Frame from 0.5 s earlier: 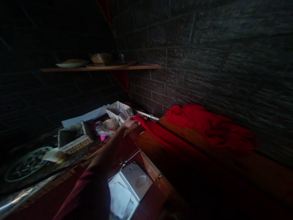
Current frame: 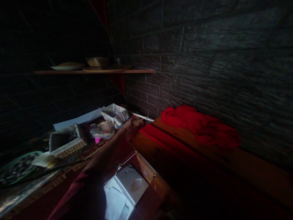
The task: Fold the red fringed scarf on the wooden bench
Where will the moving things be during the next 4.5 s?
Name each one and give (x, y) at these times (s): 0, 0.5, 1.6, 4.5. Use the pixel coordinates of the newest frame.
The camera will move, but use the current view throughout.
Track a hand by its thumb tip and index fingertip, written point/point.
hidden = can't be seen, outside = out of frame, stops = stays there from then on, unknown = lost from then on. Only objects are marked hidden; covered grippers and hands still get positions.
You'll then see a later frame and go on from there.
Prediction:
long red fringed scarf: (198, 160) (214, 171) (213, 172) (211, 167)

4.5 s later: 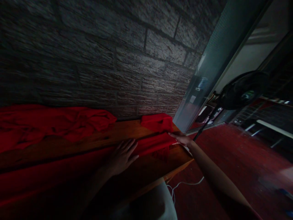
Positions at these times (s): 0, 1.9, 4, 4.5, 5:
long red fringed scarf: (92, 163) (98, 166) (105, 158) (100, 161) (101, 159)
left hand: (138, 157)/(138, 144) (168, 130)/(165, 132) (170, 134)/(173, 133) (169, 132)/(172, 132) (173, 127)/(171, 130)
right hand: (169, 134)/(168, 135) (174, 140)/(171, 137) (175, 140)/(172, 136) (175, 140)/(174, 136) (176, 136)/(173, 134)

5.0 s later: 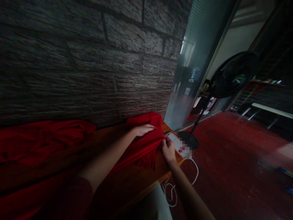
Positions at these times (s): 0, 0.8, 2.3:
long red fringed scarf: (64, 185) (61, 187) (56, 188)
left hand: (158, 129)/(158, 131) (162, 129)/(159, 133) (139, 159)/(139, 143)
right hand: (162, 138)/(159, 137) (161, 136)/(159, 139) (149, 137)/(151, 128)

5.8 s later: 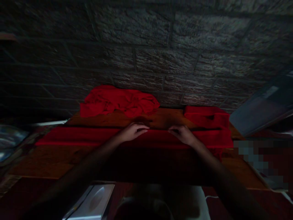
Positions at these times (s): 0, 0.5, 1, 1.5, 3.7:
long red fringed scarf: (149, 137) (153, 141) (151, 141) (148, 140) (169, 119)
left hand: (148, 132)/(150, 131) (150, 142)/(156, 131) (151, 148)/(156, 131) (135, 150)/(142, 135) (64, 91)/(69, 94)
right hand: (169, 132)/(167, 133) (163, 138)/(160, 127) (157, 148)/(156, 131) (182, 151)/(166, 138) (255, 121)/(250, 119)

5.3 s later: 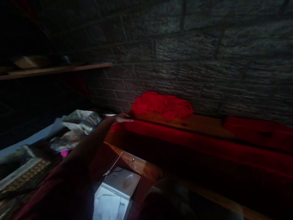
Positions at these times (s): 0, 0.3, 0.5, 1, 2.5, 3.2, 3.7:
long red fringed scarf: (197, 142) (209, 144) (207, 144) (201, 141) (165, 132) (165, 132) (162, 131)
left hand: (135, 121)/(131, 123) (137, 120)/(136, 119) (143, 128)/(145, 118) (143, 133)/(147, 121) (211, 158)/(210, 141) (217, 156)/(218, 145) (197, 118)/(205, 117)

